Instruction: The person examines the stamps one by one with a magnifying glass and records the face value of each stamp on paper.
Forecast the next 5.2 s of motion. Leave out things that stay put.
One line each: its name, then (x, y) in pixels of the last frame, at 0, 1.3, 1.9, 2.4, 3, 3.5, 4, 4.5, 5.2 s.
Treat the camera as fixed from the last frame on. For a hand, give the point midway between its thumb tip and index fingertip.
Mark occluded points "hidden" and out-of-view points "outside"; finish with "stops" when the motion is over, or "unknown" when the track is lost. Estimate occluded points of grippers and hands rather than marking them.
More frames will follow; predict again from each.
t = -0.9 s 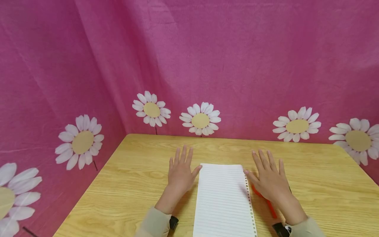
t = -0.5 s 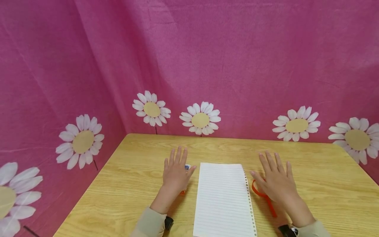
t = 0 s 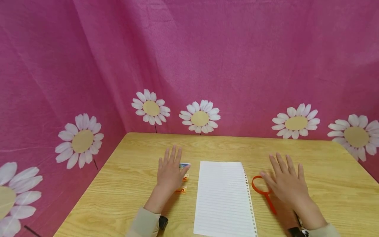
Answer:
orange magnifying glass: (265, 193) (265, 193) (265, 193) (265, 193) (265, 193) (265, 190) (266, 190) (265, 187) (263, 180)

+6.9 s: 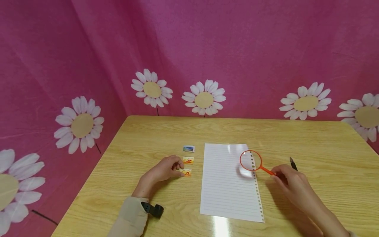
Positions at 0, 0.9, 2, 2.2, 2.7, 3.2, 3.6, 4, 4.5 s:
orange magnifying glass: (260, 166) (249, 167) (233, 171) (230, 171) (223, 175) (215, 176) (207, 177) (205, 178) (201, 178)
right hand: (271, 172) (260, 173) (243, 176) (241, 176) (233, 180) (226, 180) (220, 181) (217, 182) (214, 182)

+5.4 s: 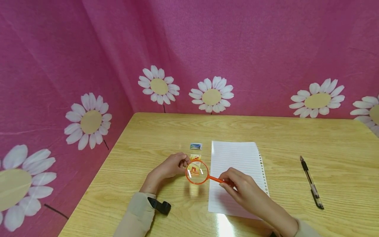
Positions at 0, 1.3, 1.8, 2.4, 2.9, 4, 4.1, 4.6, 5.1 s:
orange magnifying glass: (208, 176) (208, 177) (208, 178) (214, 177) (221, 176) (237, 176) (240, 177) (249, 177) (261, 174)
right hand: (221, 181) (220, 181) (222, 182) (227, 181) (233, 181) (249, 182) (251, 182) (262, 183) (272, 181)

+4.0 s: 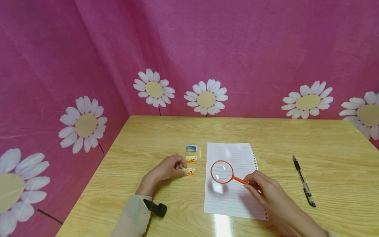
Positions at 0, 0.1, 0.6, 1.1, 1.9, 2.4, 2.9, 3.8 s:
orange magnifying glass: (232, 176) (235, 177) (244, 176) (255, 174) (271, 173) (279, 173) (282, 172) (284, 170)
right hand: (244, 182) (245, 182) (256, 182) (266, 180) (282, 179) (291, 179) stops

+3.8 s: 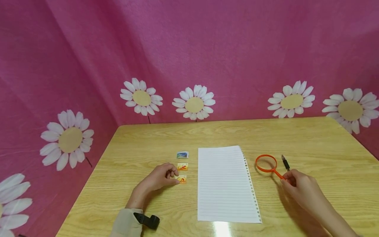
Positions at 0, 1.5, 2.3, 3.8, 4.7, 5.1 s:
black pen: (287, 165) (287, 165) (287, 165) (287, 165) (301, 175) (301, 175)
left hand: (181, 176) (181, 176) (182, 176) (199, 203) (202, 207) (202, 207)
right hand: (281, 177) (274, 187) (272, 185) (285, 162) (285, 161) (282, 157)

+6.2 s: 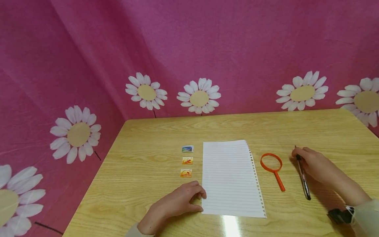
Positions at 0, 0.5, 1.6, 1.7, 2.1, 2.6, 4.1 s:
black pen: (302, 174) (300, 162) (323, 147) (319, 148) (303, 151) (275, 156) (233, 157)
right hand: (293, 157) (296, 150) (296, 148) (293, 150) (280, 153) (256, 158) (222, 161)

